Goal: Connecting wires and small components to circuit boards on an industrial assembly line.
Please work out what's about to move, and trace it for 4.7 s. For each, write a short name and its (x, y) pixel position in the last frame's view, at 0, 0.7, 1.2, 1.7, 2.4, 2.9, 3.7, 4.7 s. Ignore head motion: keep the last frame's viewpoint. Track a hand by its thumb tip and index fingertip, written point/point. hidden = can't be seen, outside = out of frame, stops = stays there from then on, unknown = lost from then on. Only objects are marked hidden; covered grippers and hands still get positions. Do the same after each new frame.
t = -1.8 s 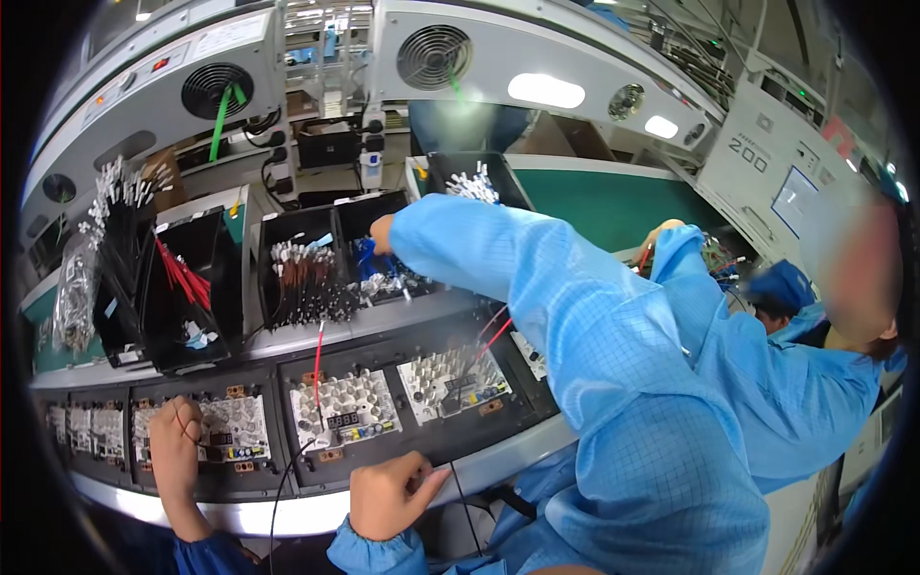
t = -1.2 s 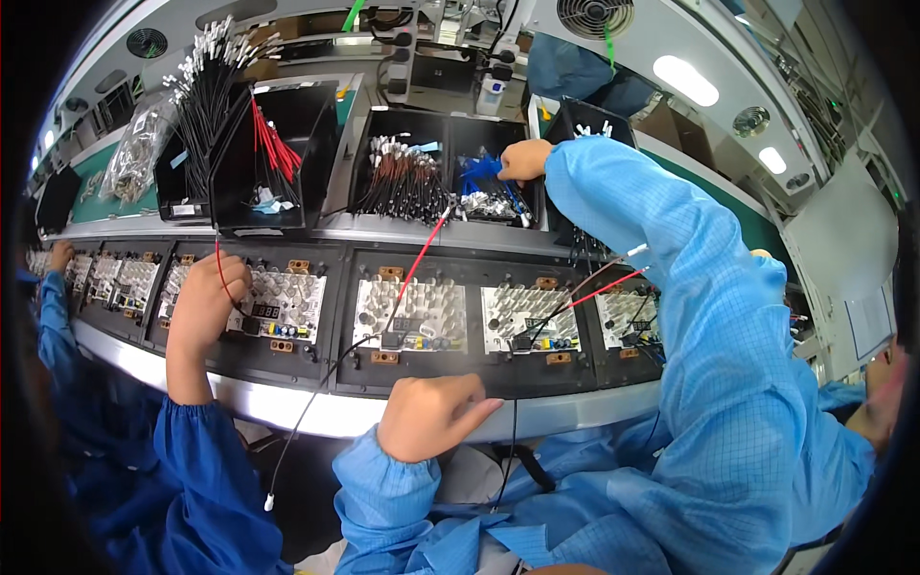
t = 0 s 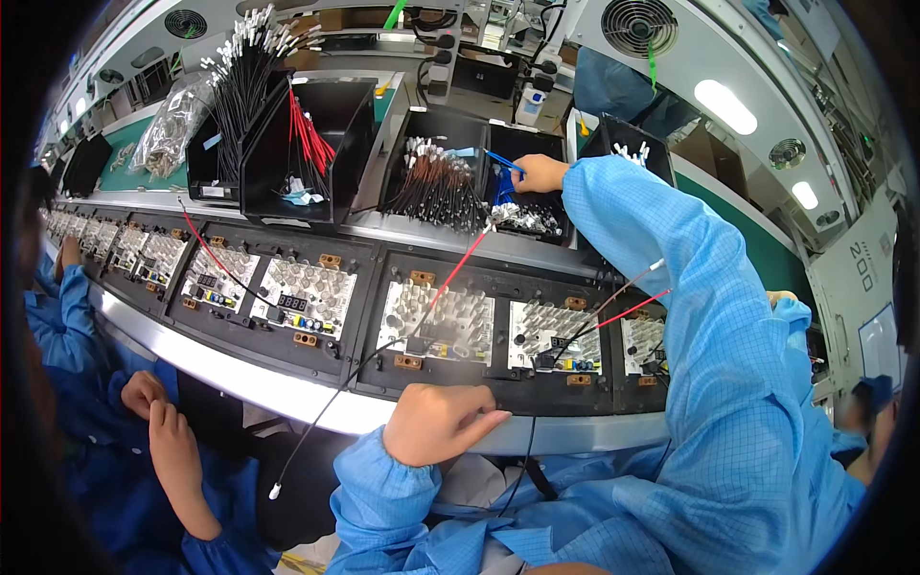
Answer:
blue two-lead wire with ring terminal: (502, 161) (551, 74) (544, 278) (472, 416) (363, 350) (356, 344) (348, 356) (343, 323)
blue two-lead wire with ring terminal: (502, 161) (553, 95) (577, 366) (592, 436) (665, 464) (695, 476) (665, 510) (672, 511)
left hand: (502, 417)/(485, 414) (478, 389)/(466, 388) (359, 468)/(369, 410) (429, 407)/(447, 381) (373, 342)/(373, 337) (381, 353)/(378, 338) (381, 330)/(377, 322) (363, 327)/(376, 314)
right hand: (515, 189)/(518, 185) (574, 43)/(581, 54) (763, 135)/(667, 135) (570, 453)/(584, 402) (643, 427)/(640, 429) (685, 474)/(677, 450) (657, 524)/(658, 506) (650, 514)/(648, 500)

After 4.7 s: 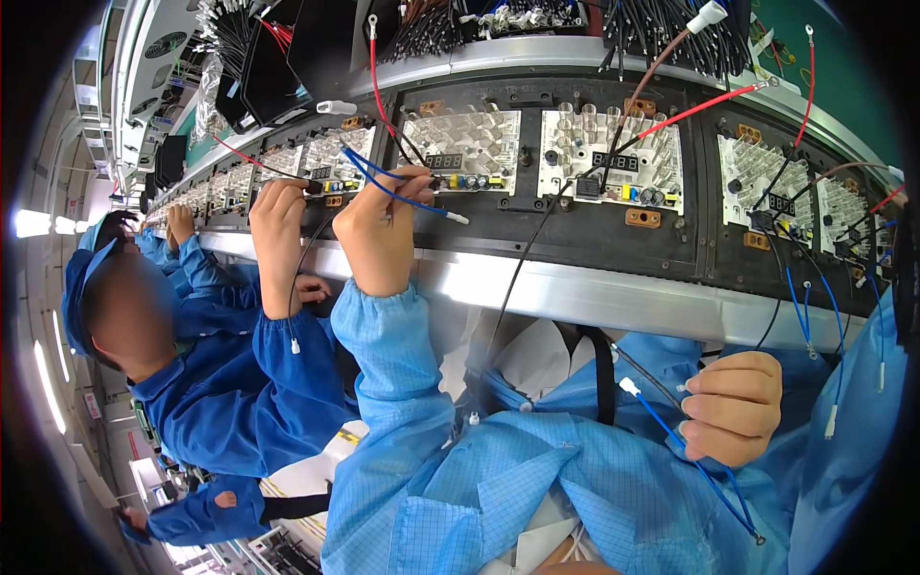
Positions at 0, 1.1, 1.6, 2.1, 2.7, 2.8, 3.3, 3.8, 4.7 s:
blue two-lead wire with ring terminal: (385, 187) (408, 174) (420, 175) (410, 180) (407, 175) (409, 178) (419, 182) (433, 184) (407, 180)
blue two-lead wire with ring terminal: (697, 463) (724, 355) (703, 235) (684, 204) (685, 203) (685, 201) (673, 201) (676, 199) (619, 174)
left hand: (409, 186)/(416, 172) (419, 170)/(428, 158) (433, 163)/(438, 153) (431, 175)/(437, 161) (434, 173)/(439, 161) (433, 174)/(442, 163) (444, 174)/(452, 163) (456, 174)/(462, 163) (445, 179)/(440, 158)
right hand: (671, 453)/(679, 430) (738, 314)/(712, 304) (707, 186)/(680, 193) (686, 170)/(669, 188) (693, 168)/(671, 181) (690, 169)/(670, 185) (682, 153)/(672, 172) (692, 157)/(678, 174) (634, 255)/(640, 245)

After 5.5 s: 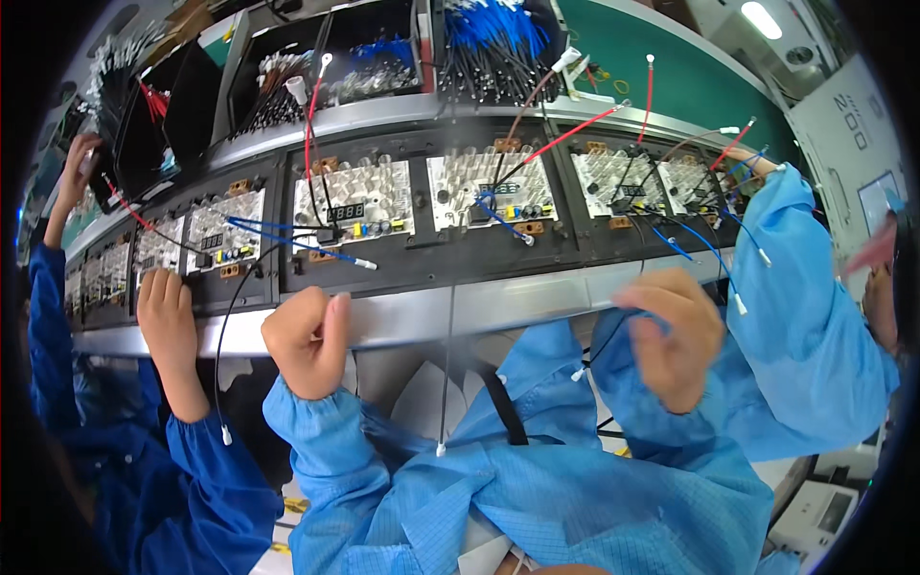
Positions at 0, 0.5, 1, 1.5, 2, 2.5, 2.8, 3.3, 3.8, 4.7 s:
blue wire with white connector: hidden hidden hidden hidden hidden outside (474, 5) (295, 350) (170, 309) (364, 392)
blue wire with white connector: hidden hidden hidden hidden hidden outside outside (350, 286) (604, 377) (730, 342)
left hand: (337, 291)/(328, 316) (381, 284)/(380, 289) (390, 287)/(392, 286) (388, 297)/(385, 292) (385, 299)/(384, 294) (384, 300)/(381, 295) (363, 307)/(377, 301) (442, 388)/(435, 365) (301, 269)/(299, 262) (431, 427)/(438, 419)
right hand: (634, 312)/(627, 287) (862, 185)/(832, 116) (537, 45)/(563, 55) (524, 9)/(541, 26) (514, 45)/(536, 52) outside unknown

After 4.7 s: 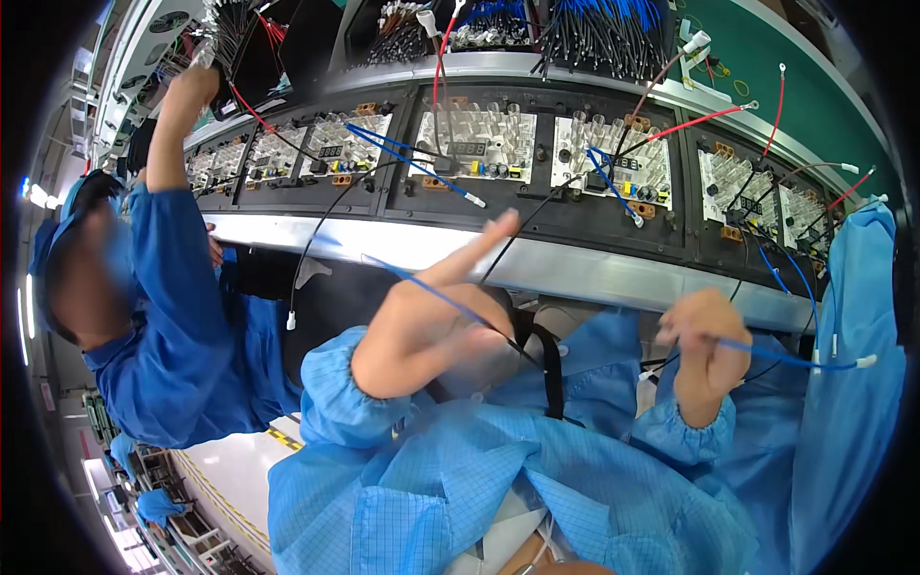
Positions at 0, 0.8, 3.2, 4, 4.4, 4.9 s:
blue wire with white connector: (438, 295) (300, 234) (456, 191) stops
blue wire with white connector: (783, 358) (697, 187) (671, 274) (626, 281) stops
long black wire with white connector: (316, 230) (316, 230) (316, 230) (353, 249) (375, 266) (423, 302)
left hand: (488, 344)/(496, 340) (427, 229)/(429, 213) (484, 214)/(484, 185) (330, 275)/(348, 259) (388, 324)/(407, 321) (417, 315)/(415, 309)
right hand: (673, 335)/(673, 338) (654, 190)/(647, 183) (676, 222)/(673, 205) (735, 315)/(734, 314) (719, 333)/(723, 340) (734, 353)/(740, 350)

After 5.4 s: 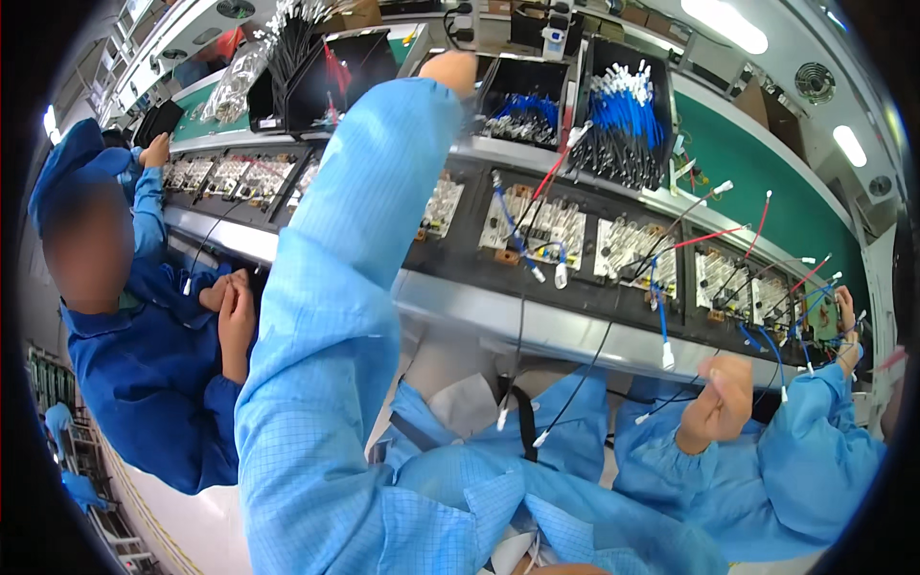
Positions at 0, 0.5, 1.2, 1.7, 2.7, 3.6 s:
left hand: (454, 74)/(455, 69) (417, 105)/(409, 101) (429, 89)/(425, 90) (429, 58)/(429, 62) (564, 339)/(586, 332) (559, 459)/(550, 447)
right hand: (711, 377)/(713, 376) (716, 400)/(713, 398) (699, 403)/(697, 400) (704, 410)/(701, 406) (641, 427)/(643, 403) (581, 430)/(558, 396)

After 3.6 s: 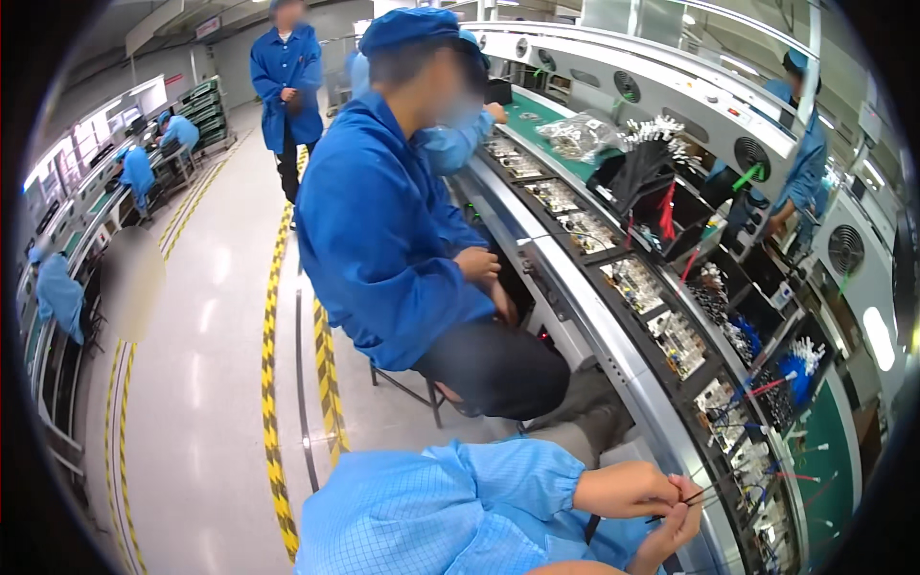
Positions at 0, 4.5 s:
brown wire with white connector: (696, 494) (598, 260)
brown wire with white connector: (699, 500) (799, 275)
left hand: (667, 514)/(660, 507) (602, 277)/(597, 277)

